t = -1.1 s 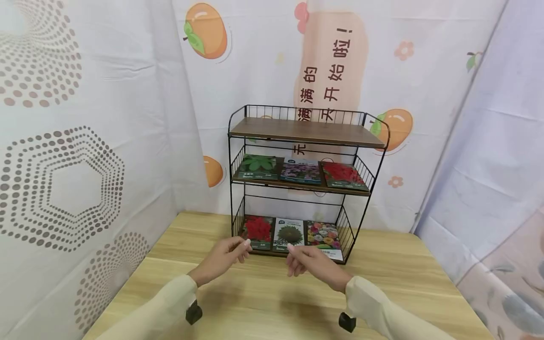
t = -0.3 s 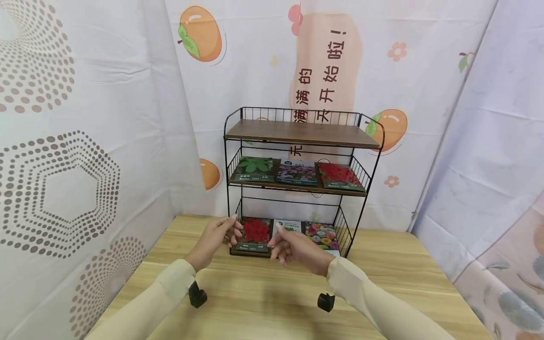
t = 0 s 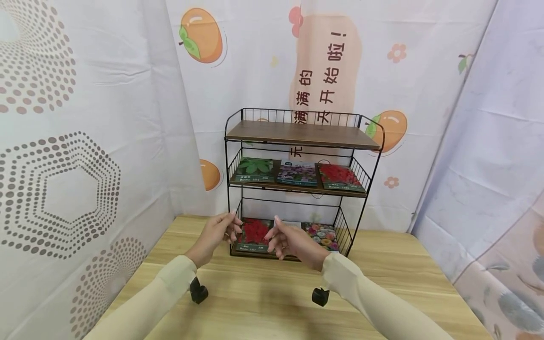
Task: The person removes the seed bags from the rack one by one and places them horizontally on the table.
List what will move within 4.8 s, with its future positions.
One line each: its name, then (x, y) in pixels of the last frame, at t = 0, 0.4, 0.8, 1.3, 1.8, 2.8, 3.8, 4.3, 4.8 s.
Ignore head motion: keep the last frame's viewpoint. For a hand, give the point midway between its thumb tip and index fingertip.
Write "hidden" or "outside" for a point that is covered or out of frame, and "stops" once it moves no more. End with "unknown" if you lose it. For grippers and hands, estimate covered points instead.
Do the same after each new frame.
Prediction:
green leaf seed packet: (255, 170) (255, 170) (255, 170) (255, 170) (255, 170) (254, 175) (256, 182) (254, 192) (251, 201)
left hand: (241, 219) (238, 207) (241, 195) (244, 184) (246, 183) (244, 192) (242, 206) (239, 218) (233, 230)
right hand: (276, 230) (272, 225) (273, 215) (272, 208) (271, 214) (271, 195) (274, 208) (275, 221) (271, 234)

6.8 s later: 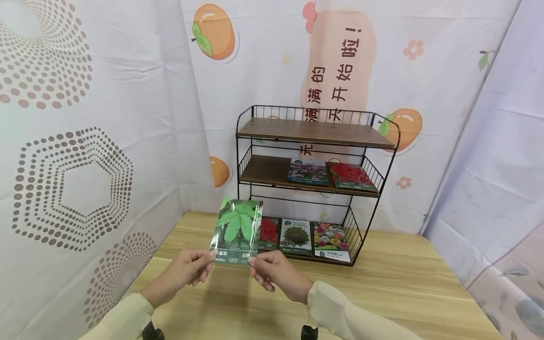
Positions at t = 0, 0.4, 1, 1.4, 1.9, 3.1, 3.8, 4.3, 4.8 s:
green leaf seed packet: (237, 230) (231, 235) (224, 242) (219, 245) (216, 254) (204, 265) (198, 269) (194, 276) (193, 282)
left hand: (214, 265) (208, 269) (200, 276) (195, 280) (189, 286) (177, 296) (171, 301) (167, 306) (164, 312)
right hand: (255, 272) (249, 276) (238, 283) (232, 288) (226, 293) (209, 303) (203, 308) (199, 313) (195, 318)

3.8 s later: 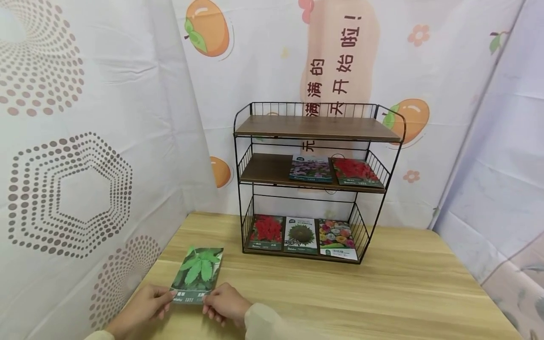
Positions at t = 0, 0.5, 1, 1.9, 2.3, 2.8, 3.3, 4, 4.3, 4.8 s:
green leaf seed packet: (197, 274) (195, 281) (195, 287) (195, 295) (194, 296) (192, 303) stops
left hand: (174, 305) (171, 310) (168, 315) (164, 320) (162, 314) (183, 288) (219, 274) (248, 255) (257, 250) (273, 234)
right hand: (206, 312) (202, 317) (199, 322) (195, 331) (196, 335) (213, 315) (238, 288) (271, 262) (280, 254) (297, 232)

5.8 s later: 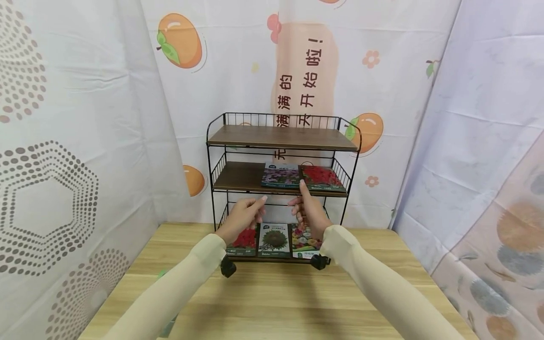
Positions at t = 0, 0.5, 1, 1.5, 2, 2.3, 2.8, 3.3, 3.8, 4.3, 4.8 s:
purple flower seed packet: (280, 176) (280, 176) (280, 179) (282, 177) (281, 179) (280, 183) (279, 185) (279, 187) (277, 190) (274, 193) (271, 201)
left hand: (270, 207) (271, 203) (273, 197) (272, 198) (270, 201) (266, 208) (266, 211) (266, 213) (263, 219) (258, 224) (255, 232)
right hand: (300, 195) (299, 193) (298, 198) (297, 201) (301, 201) (299, 208) (299, 213) (299, 217) (299, 223) (298, 228) (295, 236)

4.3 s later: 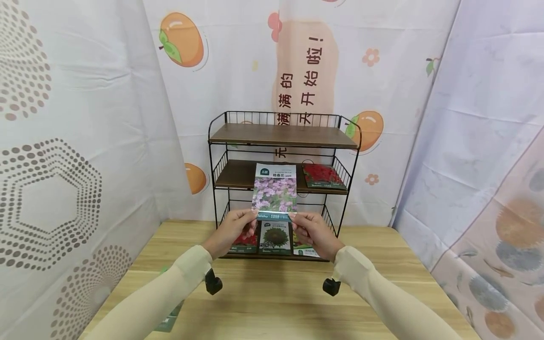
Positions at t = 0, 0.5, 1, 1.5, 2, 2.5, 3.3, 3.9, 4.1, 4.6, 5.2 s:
purple flower seed packet: (275, 191) (272, 198) (267, 204) (265, 212) (261, 219) (258, 225) (254, 235) (248, 242) (247, 244) (241, 251) (232, 260)
left hand: (259, 221) (256, 229) (251, 236) (248, 244) (244, 252) (240, 258) (235, 269) (229, 276) (227, 278) (221, 286) (213, 295)
right hand: (299, 225) (296, 233) (292, 239) (290, 247) (285, 256) (282, 262) (277, 272) (270, 279) (269, 281) (262, 288) (253, 296)

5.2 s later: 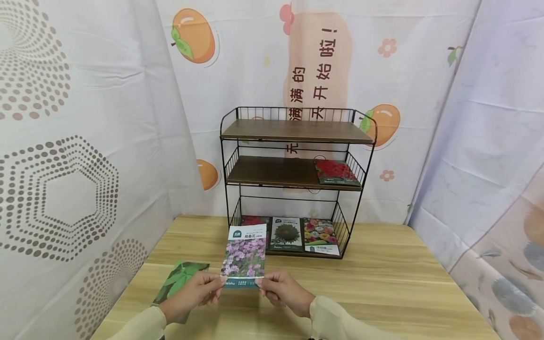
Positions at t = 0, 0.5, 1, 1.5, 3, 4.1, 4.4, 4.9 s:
purple flower seed packet: (244, 256) (242, 260) (237, 269) (234, 275) (226, 293) (223, 297) stops
left hand: (225, 290) (223, 294) (217, 303) (215, 311) (207, 324) (202, 329) (202, 328) (193, 316)
right hand: (265, 292) (261, 295) (254, 307) (251, 313) (240, 328) (236, 336) stops

